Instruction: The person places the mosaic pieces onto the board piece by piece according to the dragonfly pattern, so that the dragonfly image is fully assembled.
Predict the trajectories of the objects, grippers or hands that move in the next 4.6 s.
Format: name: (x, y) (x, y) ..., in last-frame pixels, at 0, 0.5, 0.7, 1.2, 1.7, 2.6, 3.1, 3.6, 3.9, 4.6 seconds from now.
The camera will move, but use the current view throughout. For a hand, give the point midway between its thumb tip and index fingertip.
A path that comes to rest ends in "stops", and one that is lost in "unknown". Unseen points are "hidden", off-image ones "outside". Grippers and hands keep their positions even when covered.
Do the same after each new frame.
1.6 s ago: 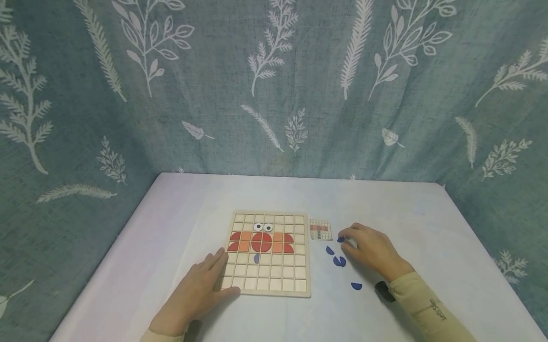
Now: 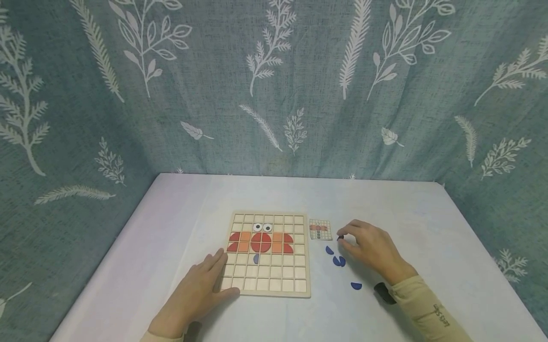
blue semicircle mosaic piece: (341, 237) (325, 237) (320, 238) (304, 240) (280, 245) (264, 257) stops
right hand: (332, 238) (316, 239) (311, 238) (295, 239) (272, 244) (257, 257) (257, 259) (254, 260) (254, 261) (275, 248)

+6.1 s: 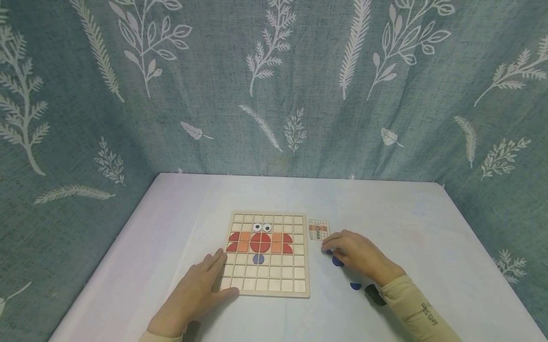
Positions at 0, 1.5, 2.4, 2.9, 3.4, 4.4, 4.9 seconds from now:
blue semicircle mosaic piece: (329, 251) (320, 251) (289, 254) (269, 258) (254, 270) (253, 276) (252, 275)
right hand: (321, 251) (312, 250) (282, 252) (263, 258) (248, 269) (248, 273) (248, 274)

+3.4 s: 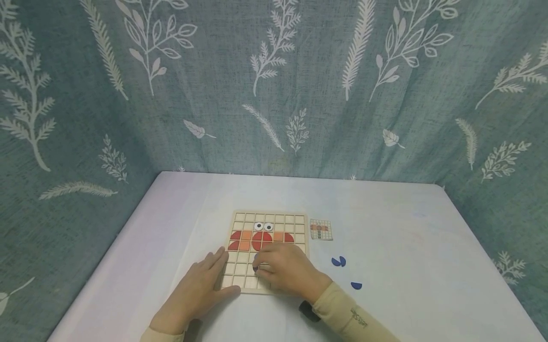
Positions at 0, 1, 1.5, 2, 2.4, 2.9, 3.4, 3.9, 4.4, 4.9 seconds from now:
right hand: (250, 267) (250, 272) (249, 273) (248, 271) (250, 270) (250, 271) (250, 271) (251, 271) (274, 258) (324, 253)

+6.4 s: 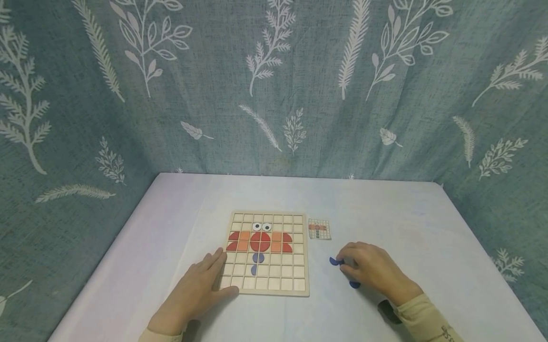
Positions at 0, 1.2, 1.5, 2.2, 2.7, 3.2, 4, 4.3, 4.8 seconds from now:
blue semicircle mosaic piece: (340, 261) (315, 253) (298, 253) (266, 256) (262, 266) (264, 268) (259, 270) stops
right hand: (332, 264) (306, 253) (289, 254) (258, 256) (255, 266) (256, 271) (251, 271) (252, 271) (263, 262)

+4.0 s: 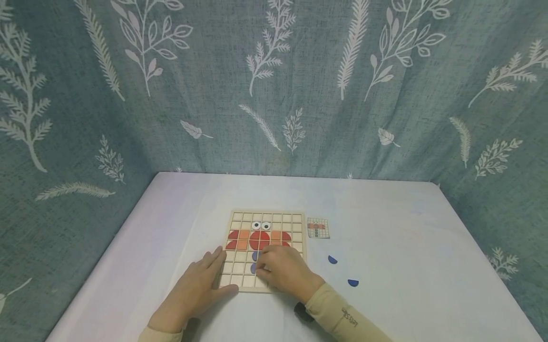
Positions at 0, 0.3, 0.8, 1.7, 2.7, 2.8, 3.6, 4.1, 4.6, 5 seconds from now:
blue semicircle mosaic piece: (332, 259) (332, 259) (332, 259) (332, 259) (332, 260) (332, 259) (331, 259) (317, 258) (297, 264) (277, 269)
right hand: (250, 269) (251, 270) (263, 261) (313, 255) (324, 261) (324, 260) (323, 260) (309, 258) (289, 264) (271, 268)

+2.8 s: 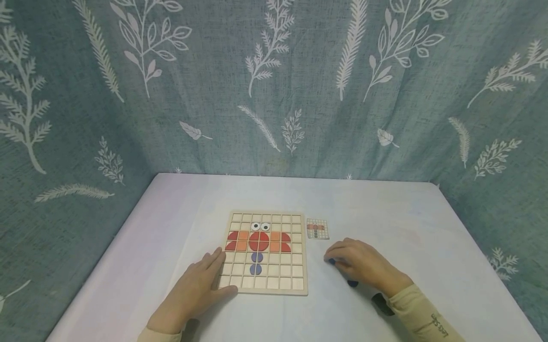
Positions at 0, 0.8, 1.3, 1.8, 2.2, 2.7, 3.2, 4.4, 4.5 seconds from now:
blue semicircle mosaic piece: (331, 260) (331, 260) (316, 259) (296, 265) (277, 270) (253, 278) (249, 285) stops
right hand: (324, 261) (323, 261) (308, 259) (288, 265) (270, 269) (248, 276) (243, 282) stops

